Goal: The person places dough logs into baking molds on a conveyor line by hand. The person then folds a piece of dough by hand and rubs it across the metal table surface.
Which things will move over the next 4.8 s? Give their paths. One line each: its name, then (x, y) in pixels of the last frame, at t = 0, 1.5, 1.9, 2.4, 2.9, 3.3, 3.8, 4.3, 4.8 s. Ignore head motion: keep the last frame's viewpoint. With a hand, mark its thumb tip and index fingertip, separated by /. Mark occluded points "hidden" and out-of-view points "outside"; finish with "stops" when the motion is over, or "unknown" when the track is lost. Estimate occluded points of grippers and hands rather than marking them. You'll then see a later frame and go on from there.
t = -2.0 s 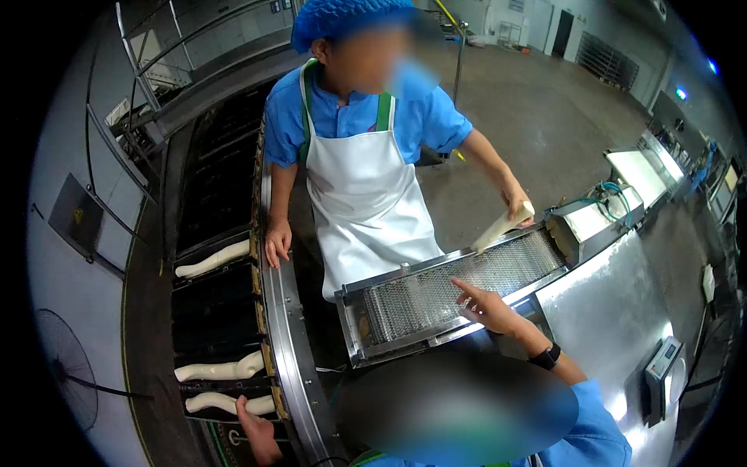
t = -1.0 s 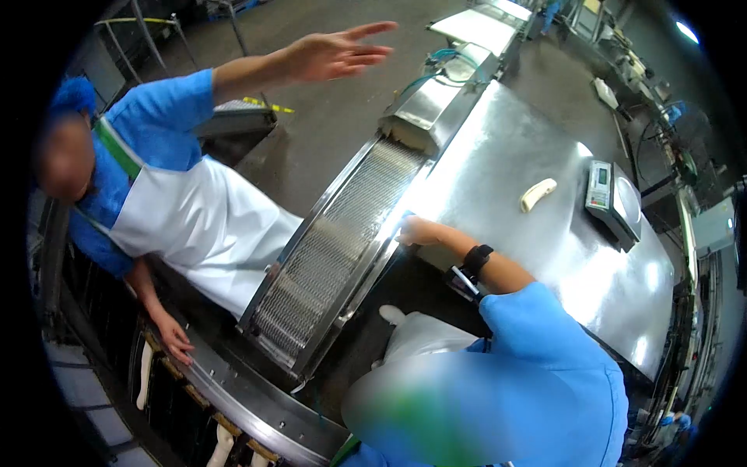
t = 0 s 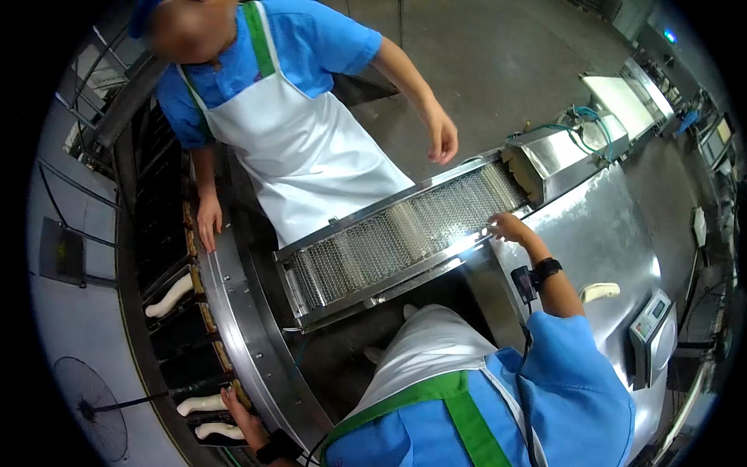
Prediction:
pale rolled piece of dough: (600, 291) (595, 286) (630, 262) (629, 245) stops
left hand: (234, 397)/(226, 389) (378, 329)/(367, 304) (417, 321)/(411, 295) (380, 324)/(370, 305) (319, 345)/(309, 329) (337, 335)/(332, 318) (366, 302)/(364, 287) (399, 294)/(397, 278) (386, 303)/(386, 288)
right hand: (486, 227)/(488, 225) (586, 287)/(587, 291) (644, 265)/(636, 258) (578, 263)/(573, 260) (540, 267)/(543, 255) (533, 284)/(539, 259) (556, 314)/(573, 285) (550, 283)/(562, 251) (551, 293)/(559, 268)

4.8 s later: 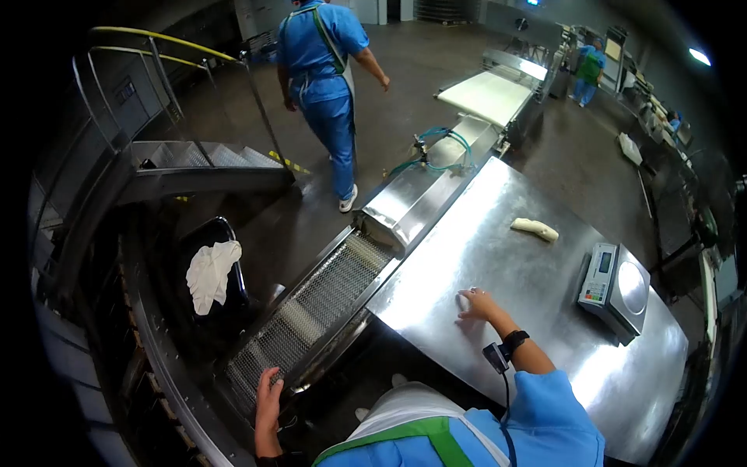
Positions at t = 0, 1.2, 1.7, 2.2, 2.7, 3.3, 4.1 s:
left hand: (279, 384)/(278, 374) (272, 404)/(264, 392) (208, 435)/(198, 430) (196, 411)/(190, 404) (224, 383)/(221, 373) (232, 387)/(230, 378) (247, 394)/(244, 385)
right hand: (460, 320)/(460, 292) (494, 329)/(501, 293) (430, 324)/(431, 286) (422, 337)/(419, 300) (417, 339)/(413, 299) (384, 331)/(380, 306) (378, 289)/(384, 263)

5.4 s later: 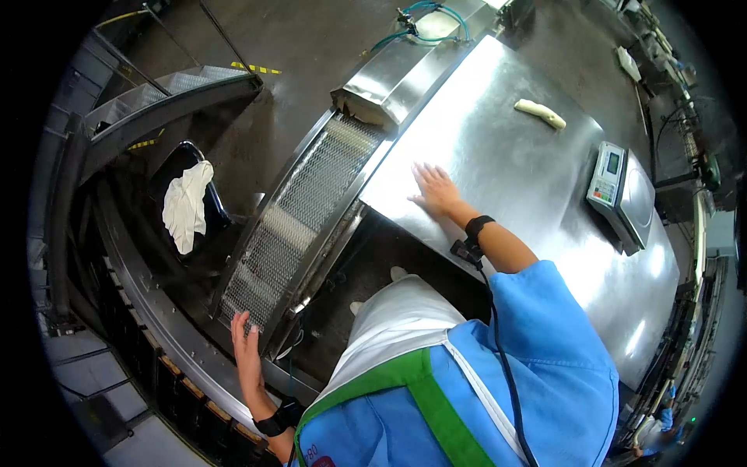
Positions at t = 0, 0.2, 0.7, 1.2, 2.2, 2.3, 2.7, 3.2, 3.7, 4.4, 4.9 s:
pale rolled piece of dough: (540, 112) (540, 112) (540, 112) (539, 114) (524, 147) (519, 155) (470, 156) (440, 192) (415, 202) (409, 212) (510, 190)
left hand: (252, 329)/(248, 315) (262, 321)/(256, 308) (273, 298)/(265, 287) (275, 298)/(263, 287) (327, 255)/(320, 242) (355, 242)/(351, 226) (440, 174)/(437, 170) (434, 187)/(440, 172) (392, 206)/(396, 175) (383, 207)/(386, 203) (368, 218)/(376, 213)

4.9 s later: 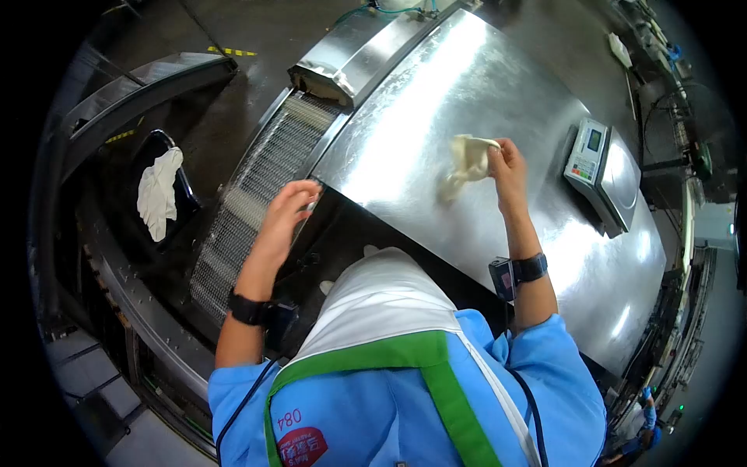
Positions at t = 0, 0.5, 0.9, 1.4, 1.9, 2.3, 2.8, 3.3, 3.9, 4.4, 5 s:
pale rolled piece of dough: (468, 161) (473, 157) (412, 146) (427, 151) (416, 95) (498, 142) (512, 169) (476, 139) (366, 161) (356, 172) (345, 168)
left hand: (305, 194)/(315, 188) (266, 231)/(275, 226) (264, 239)/(271, 235) (263, 242)/(270, 238) (273, 223)/(279, 221) (292, 199)/(298, 198) (313, 196)/(320, 195) (343, 207)/(350, 201) (376, 165)/(371, 154) (346, 152)/(353, 150) (337, 157)/(336, 151)
right hand: (483, 150)/(475, 149) (462, 175)/(458, 161) (397, 162)/(388, 152) (405, 173)/(400, 167) (418, 90)/(419, 89) (518, 135)/(519, 135) (526, 167)/(534, 162) (490, 137)/(485, 127) (400, 125)/(388, 129) (381, 165)/(374, 169) (366, 178)/(364, 170)

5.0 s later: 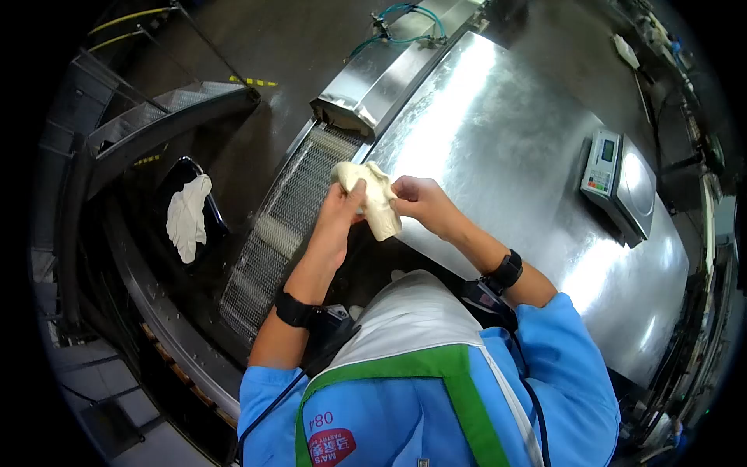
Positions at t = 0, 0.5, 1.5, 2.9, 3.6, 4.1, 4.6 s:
pale rolled piece of dough: (372, 196) (380, 196) (385, 192) (517, 155) (424, 182) (477, 65) (450, 58)
left hand: (364, 187)/(363, 181) (369, 209)/(373, 186) (377, 217)/(373, 179) (362, 222)/(368, 216) (324, 265)/(335, 258) (273, 243)/(281, 239) (289, 211)/(296, 213)
right hand: (392, 205)/(389, 198) (409, 189)/(401, 187) (397, 187)/(391, 173) (513, 165)/(517, 157) (426, 172)/(426, 165) (477, 75)/(483, 71) (461, 63)/(459, 61)

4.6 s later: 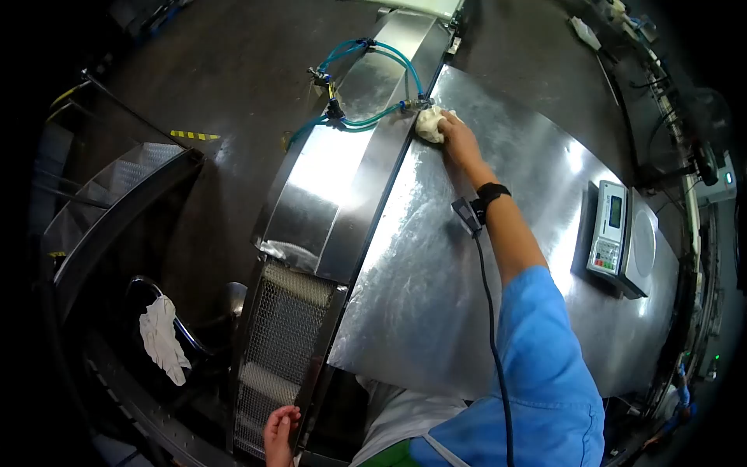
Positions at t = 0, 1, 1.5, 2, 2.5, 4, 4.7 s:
pale rolled piece of dough: (431, 124) (441, 146) (439, 121) (437, 125) (437, 123) stops
left hand: (285, 420)/(292, 411) (304, 417)/(309, 409) (305, 409)/(311, 402) (306, 410)/(312, 402) (311, 411)/(317, 403) (307, 413)/(313, 403) (303, 413)/(310, 404)
right hand: (446, 131)/(444, 128) (447, 124)/(444, 116) (444, 127)/(453, 111) (436, 132)/(436, 122) (431, 132)/(428, 114) (418, 132)/(425, 120) (433, 120)/(429, 113)

